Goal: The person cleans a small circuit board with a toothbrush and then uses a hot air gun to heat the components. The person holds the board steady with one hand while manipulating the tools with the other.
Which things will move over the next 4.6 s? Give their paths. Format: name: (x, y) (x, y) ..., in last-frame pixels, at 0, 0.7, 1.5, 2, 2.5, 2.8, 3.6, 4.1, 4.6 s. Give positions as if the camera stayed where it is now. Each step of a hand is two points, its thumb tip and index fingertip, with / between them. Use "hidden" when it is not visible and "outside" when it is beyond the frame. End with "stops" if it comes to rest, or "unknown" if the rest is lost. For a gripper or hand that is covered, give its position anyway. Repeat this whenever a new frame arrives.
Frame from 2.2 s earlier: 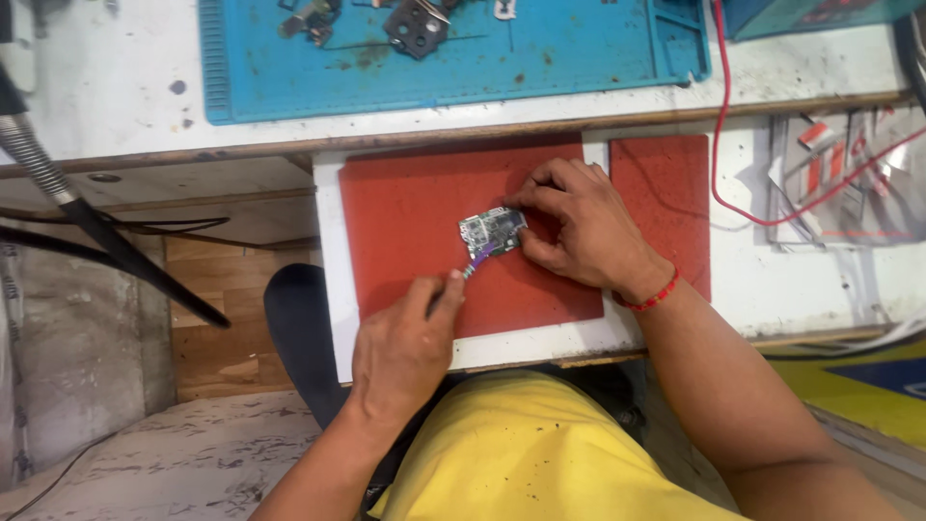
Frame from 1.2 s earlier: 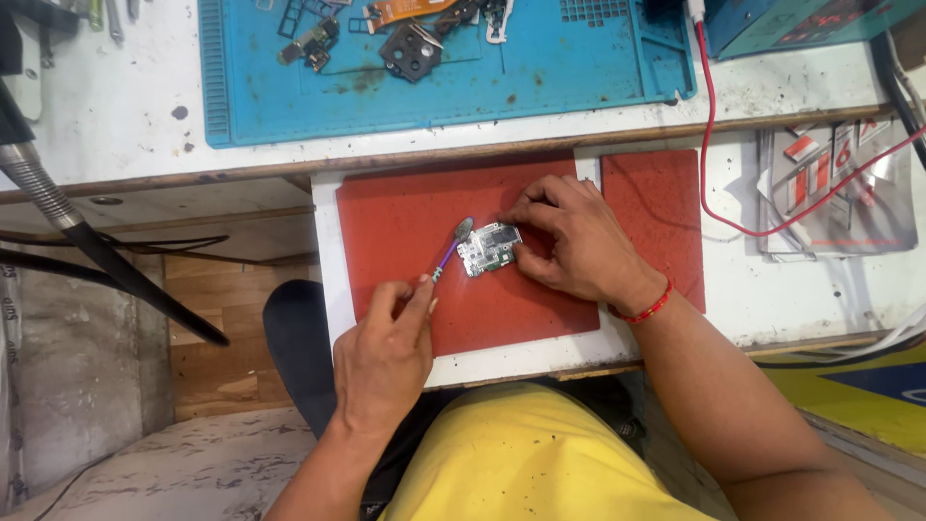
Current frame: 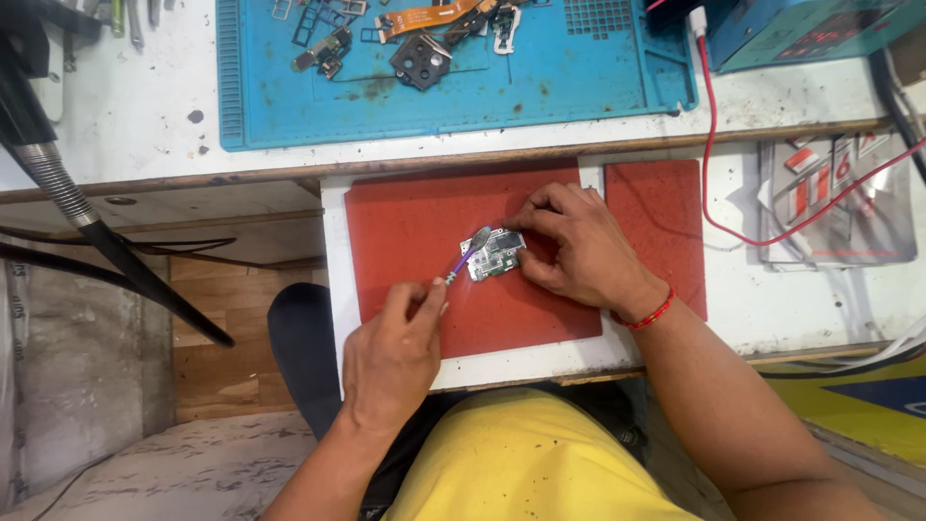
purple toothbrush: (456, 269) (447, 269) (472, 292) (469, 293) (455, 288) (446, 276) (522, 276) (528, 270) (513, 263)
left hand: (439, 314)/(442, 290) (436, 312)/(433, 286) (444, 329)/(453, 299) (440, 332)/(450, 301) (438, 324)/(443, 300) (431, 322)/(433, 294) (506, 329)/(516, 319) (476, 290)/(447, 245) (472, 292)/(450, 247)
right hand: (522, 253)/(504, 224) (523, 254)/(506, 222) (520, 254)/(506, 221) (521, 255)/(505, 222) (523, 256)/(505, 222) (521, 256)/(505, 225) (515, 302)/(484, 296) (561, 312)/(537, 263) (552, 305)/(511, 252)

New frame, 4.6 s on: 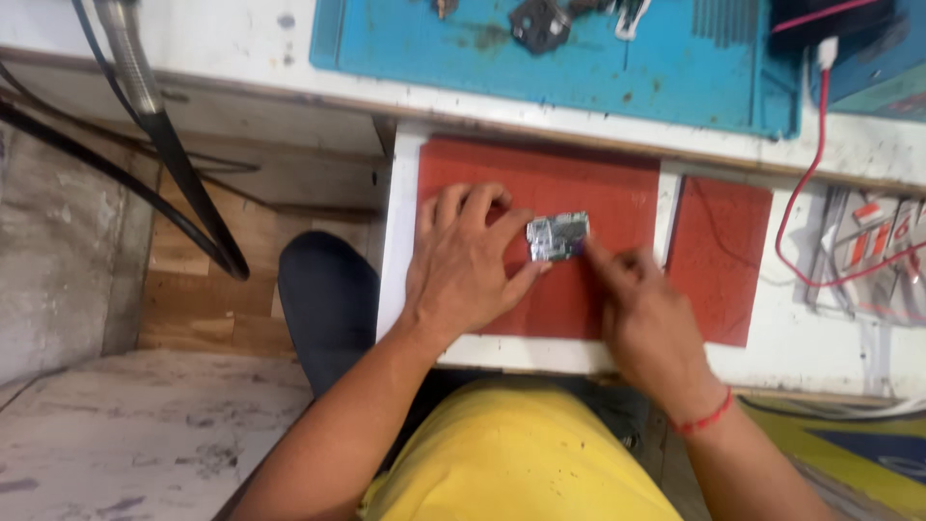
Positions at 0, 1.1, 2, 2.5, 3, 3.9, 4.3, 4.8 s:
purple toothbrush: (582, 247) (548, 249) (564, 250) (595, 227) (584, 222) (599, 204) (572, 249) (590, 220)
right hand: (613, 297)/(584, 236) (597, 296)/(561, 246) (609, 302)/(574, 245) (627, 291)/(605, 221) (623, 283)/(596, 230) (631, 259)/(601, 204) (627, 284)/(595, 230) (625, 284)/(593, 227)

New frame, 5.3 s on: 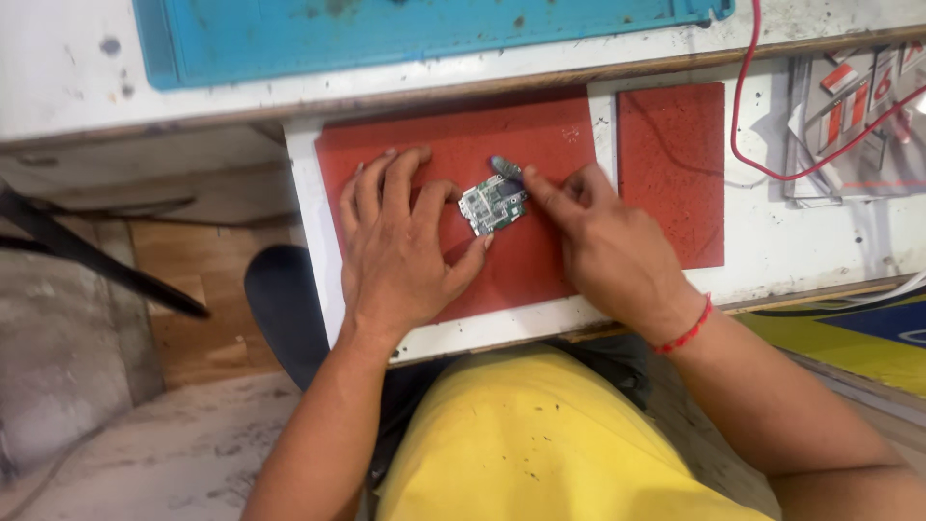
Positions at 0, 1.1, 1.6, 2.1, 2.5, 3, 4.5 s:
purple toothbrush: (517, 175) (514, 211) (498, 186) (495, 209) (489, 210) (508, 220) (468, 211)
left hand: (483, 241)/(452, 198) (479, 258)/(448, 211) (513, 293)/(488, 256) (549, 360)/(528, 304) (488, 262)/(458, 206) (484, 258)/(460, 209) (487, 258)/(453, 188)
right hand: (571, 238)/(523, 189) (561, 257)/(517, 209) (554, 246)/(509, 192) (538, 248)/(497, 201) (558, 274)/(507, 215) (571, 259)/(525, 200) (538, 271)/(487, 215)

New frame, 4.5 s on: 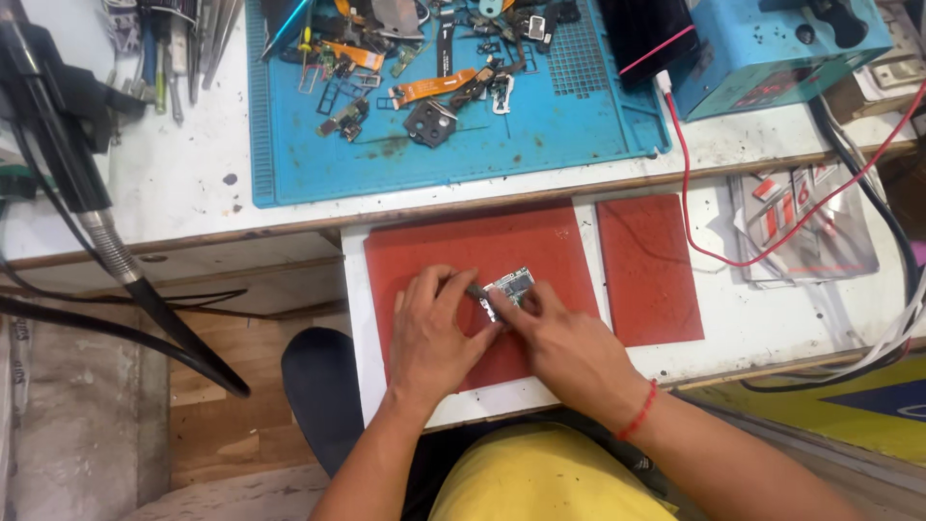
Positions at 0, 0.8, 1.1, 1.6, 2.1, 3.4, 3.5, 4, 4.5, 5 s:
purple toothbrush: (485, 294) (508, 300) (524, 281) (514, 295) (525, 284) (511, 314) (521, 309) (529, 274) (519, 283) (501, 306)
left hand: (502, 332)/(473, 276) (502, 321)/(466, 286) (500, 322)/(469, 289) (501, 318)/(473, 286) (502, 319)/(472, 288) (505, 327)/(474, 269) (505, 329)/(475, 276) (507, 321)/(475, 290) (505, 322)/(469, 286) (498, 326)/(464, 299)
right hand: (546, 342)/(500, 297) (563, 335)/(524, 287) (570, 338)/(530, 284) (567, 332)/(529, 279) (562, 327)/(530, 277) (567, 346)/(515, 294) (560, 342)/(512, 293) (572, 334)/(538, 288) (568, 336)/(521, 284) (557, 342)/(515, 289)

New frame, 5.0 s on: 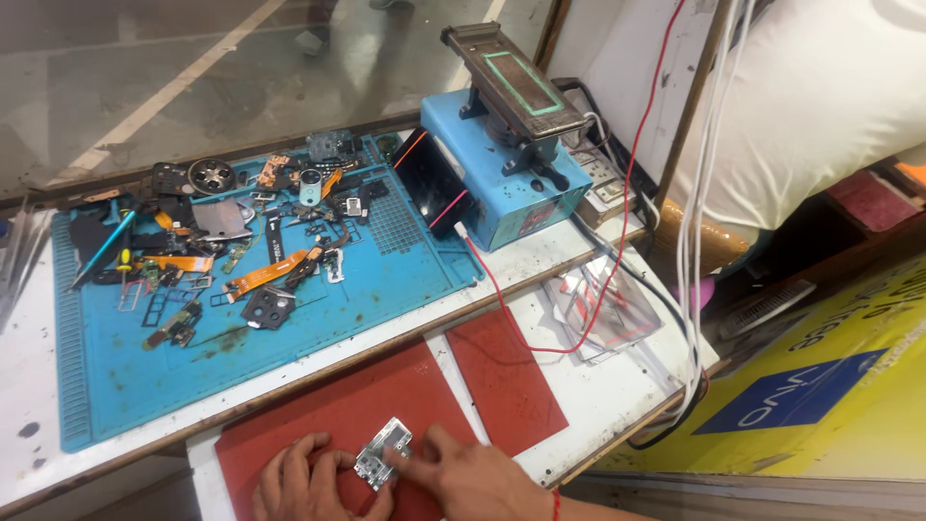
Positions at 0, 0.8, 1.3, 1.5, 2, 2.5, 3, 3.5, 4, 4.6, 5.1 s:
purple toothbrush: (382, 456) (390, 428) (397, 410) (393, 420) (390, 418) (387, 418) (383, 445) (364, 454) (395, 449) (385, 434) (383, 455)
small green circuit board: (382, 453) (391, 435) (388, 444) (385, 441) (382, 447) (378, 448) (381, 444) (384, 444) (378, 442) (380, 442) (385, 447)
right hand: (443, 479)/(394, 433) (447, 460)/(394, 425) (451, 452)/(401, 421) (449, 461)/(396, 428) (443, 465)/(400, 431) (446, 456)/(396, 423) (446, 465)/(394, 430) (438, 477)/(381, 444) (453, 472)/(401, 425) (442, 463)/(397, 424) (445, 465)/(395, 429)

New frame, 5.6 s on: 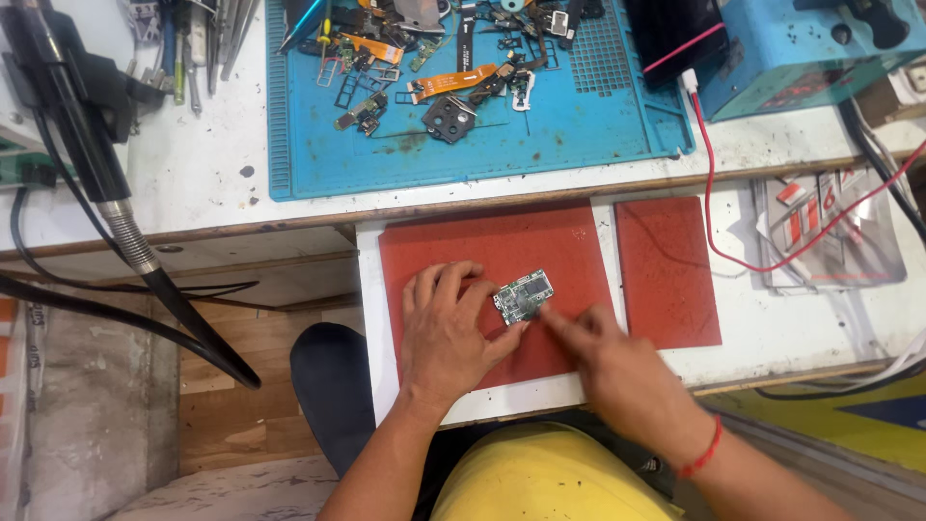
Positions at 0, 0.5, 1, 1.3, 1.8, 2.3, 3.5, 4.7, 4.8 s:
purple toothbrush: (535, 310) (530, 275) (544, 269) (526, 296) (528, 304) (530, 310) (522, 309) (548, 281) (528, 316)
right hand: (588, 346)/(549, 294) (578, 330)/(541, 273) (588, 330)/(546, 277) (581, 332)/(540, 283) (581, 335)/(541, 285) (575, 336)/(541, 292) (576, 336)/(539, 291) (591, 359)/(549, 300) (594, 356)/(547, 296)

